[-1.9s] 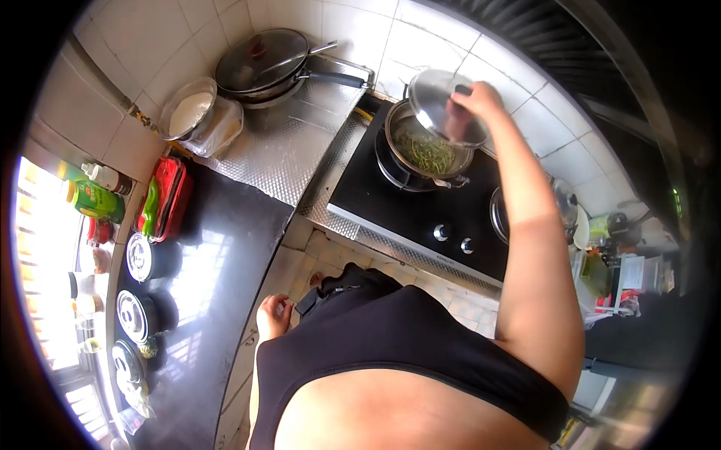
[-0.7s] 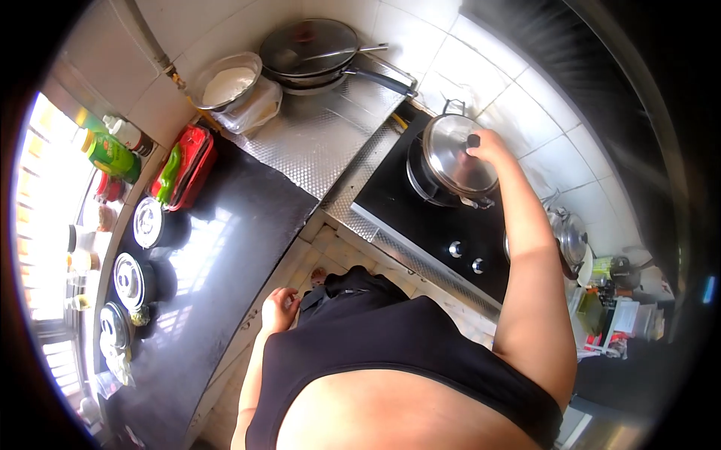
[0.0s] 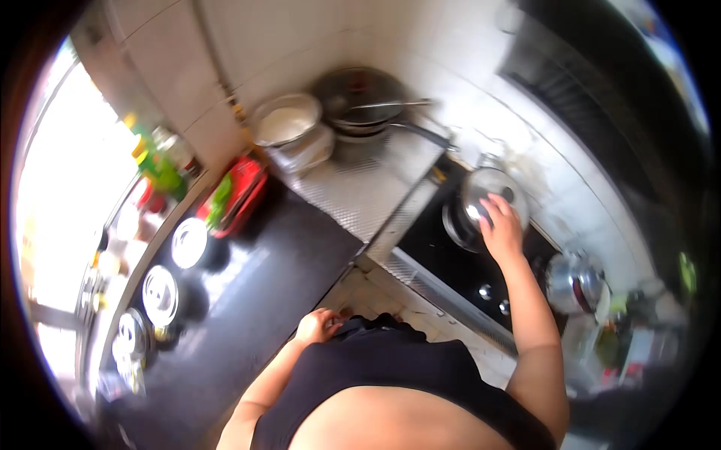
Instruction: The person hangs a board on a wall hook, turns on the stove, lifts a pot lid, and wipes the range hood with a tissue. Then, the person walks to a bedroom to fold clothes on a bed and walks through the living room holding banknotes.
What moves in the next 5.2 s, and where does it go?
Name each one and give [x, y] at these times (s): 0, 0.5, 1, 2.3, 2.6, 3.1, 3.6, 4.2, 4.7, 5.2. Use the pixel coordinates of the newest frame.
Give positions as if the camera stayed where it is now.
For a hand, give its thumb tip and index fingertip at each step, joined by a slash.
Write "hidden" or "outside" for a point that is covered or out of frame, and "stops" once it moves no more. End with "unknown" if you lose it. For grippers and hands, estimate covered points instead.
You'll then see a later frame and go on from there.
steel pot lid with black knob: [493, 202] [492, 204] [411, 190] [353, 199] stops
white tissue: hidden hidden hidden hidden hidden hidden [557, 428] [515, 358] [638, 221] [624, 178]
left hand: [339, 327]/[338, 317] [333, 319]/[330, 312] [329, 322]/[325, 315] [413, 345]/[413, 338] [466, 413]/[471, 408] [521, 430]/[520, 428] [559, 423]/[563, 418] [500, 373]/[505, 357] [447, 323]/[450, 315] [424, 305]/[425, 296]
right hand: [483, 219]/[484, 202] [499, 193]/[508, 193] [411, 187]/[417, 171] [438, 386]/[438, 383] [455, 421]/[454, 418] [487, 447]/[484, 443] [558, 433]/[562, 430] [510, 368]/[520, 363] [626, 230]/[631, 227] [616, 176]/[617, 171]

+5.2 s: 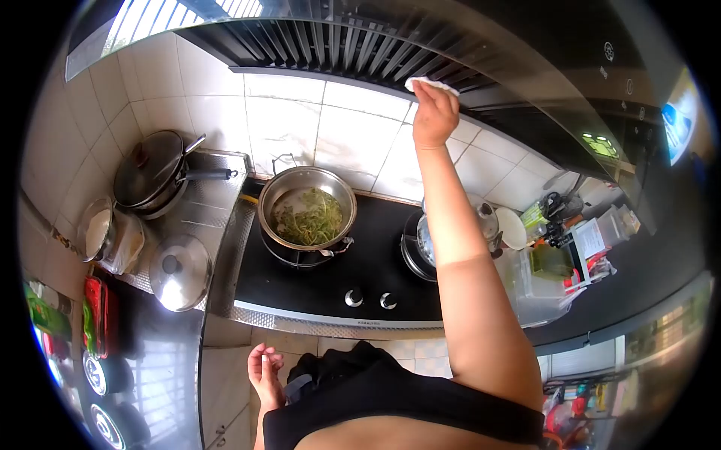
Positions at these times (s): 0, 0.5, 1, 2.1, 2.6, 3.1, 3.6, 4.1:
white tissue: [431, 85] [460, 51] [417, 70] [363, 54] [343, 18] [314, 53] [296, 38] outside
left hand: [264, 355]/[262, 345] [269, 358]/[268, 350] [267, 362]/[266, 353] [258, 355]/[254, 346] [252, 362]/[248, 354] [239, 356]/[235, 347] [239, 352]/[234, 342] [236, 369]/[232, 361]
right hand: [418, 91]/[414, 84] [434, 55]/[433, 49] [403, 84]/[396, 76] [354, 61]/[345, 57] [332, 31]/[321, 20] [304, 67]/[295, 63] [289, 46]/[274, 40] [230, 13]/[215, 10]

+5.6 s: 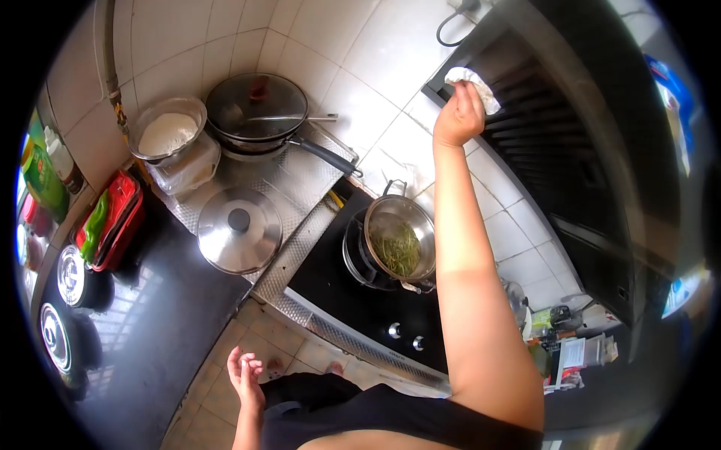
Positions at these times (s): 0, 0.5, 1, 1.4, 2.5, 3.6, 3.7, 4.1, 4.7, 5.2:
white tissue: [473, 87] [453, 96] [466, 115] [444, 105] [529, 207] [511, 353] [517, 358] [533, 369] [614, 283] [602, 283]
left hand: [242, 360]/[237, 347] [243, 376]/[235, 364] [252, 378]/[245, 364] [263, 378]/[256, 365] [267, 397]/[256, 380] [497, 366]/[504, 353] [501, 370]/[512, 357] [530, 387]/[523, 364] [487, 383]/[476, 359] [486, 392]/[478, 365]
right hand: [460, 86]/[459, 80] [446, 103]/[441, 96] [455, 129]/[455, 124] [440, 128]/[442, 124] [526, 218]/[525, 215] [508, 361]/[513, 351] [520, 363]/[525, 357] [528, 379]/[537, 371] [609, 280]/[616, 289] [597, 284]/[602, 289]

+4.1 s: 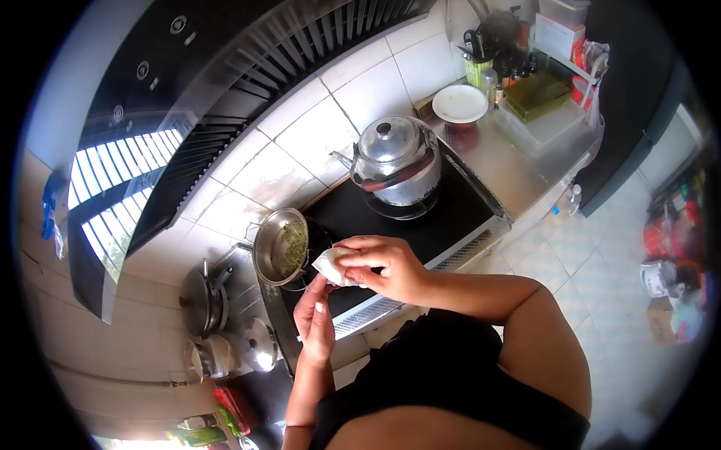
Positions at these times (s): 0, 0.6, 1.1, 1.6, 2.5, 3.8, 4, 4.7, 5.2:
white tissue: [333, 265] [293, 32] [308, 48] [280, 64] [244, 71] [351, 69] [407, 21] [389, 7] outside
left hand: [321, 306]/[327, 268] [338, 311]/[329, 290] [346, 318]/[336, 292] [339, 320]/[331, 297] [346, 322]/[338, 299] [359, 322]/[356, 298] [373, 306]/[371, 284] [390, 256]/[388, 240] [405, 250]/[402, 235]
right hand: [350, 274]/[339, 261] [293, 41]/[300, 30] [313, 55]/[318, 47] [284, 75]/[287, 62] [236, 82]/[240, 74] [355, 73]/[361, 61] [409, 27]/[418, 17] [386, 12]/[392, 7] outside

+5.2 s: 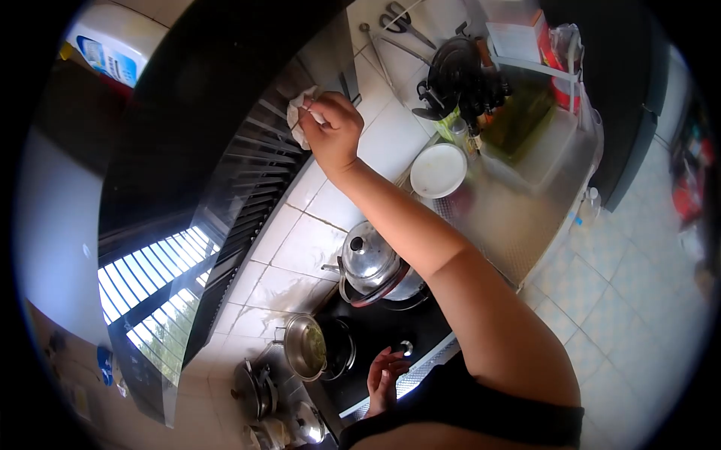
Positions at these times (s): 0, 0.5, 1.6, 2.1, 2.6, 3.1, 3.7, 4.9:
white tissue: [301, 115] [317, 93] [480, 315] outside hidden hidden hidden hidden
left hand: [386, 373]/[388, 351] [396, 362]/[396, 343] [427, 405]/[435, 382] outside/[548, 439] unknown
right hand: [304, 109]/[308, 102] [331, 90]/[332, 82] [474, 302]/[460, 302] unknown

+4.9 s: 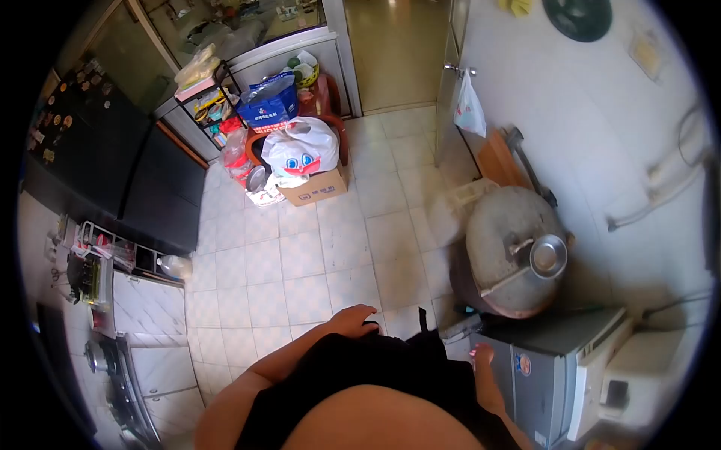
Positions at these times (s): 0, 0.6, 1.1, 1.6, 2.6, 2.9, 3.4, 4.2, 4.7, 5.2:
metal-framed glass door: [454, 73] [454, 73] [454, 73] [471, 32] outside outside outside hidden hidden hidden
left hand: [376, 327]/[375, 312] [362, 152]/[355, 151] [349, 79]/[343, 81] [388, 38]/[385, 42] [376, 10]/[373, 12] [357, 24]/[357, 27] [369, 41]/[372, 44] [342, 18]/[342, 20] outside outside
right hand: [479, 342]/[473, 347] [451, 156]/[451, 161] [453, 73]/[456, 84] [449, 87]/[445, 92] [423, 28]/[423, 31] [431, 38]/[432, 40] [427, 33]/[428, 35] [411, 27]/[413, 30] [403, 0]/[404, 2] outside

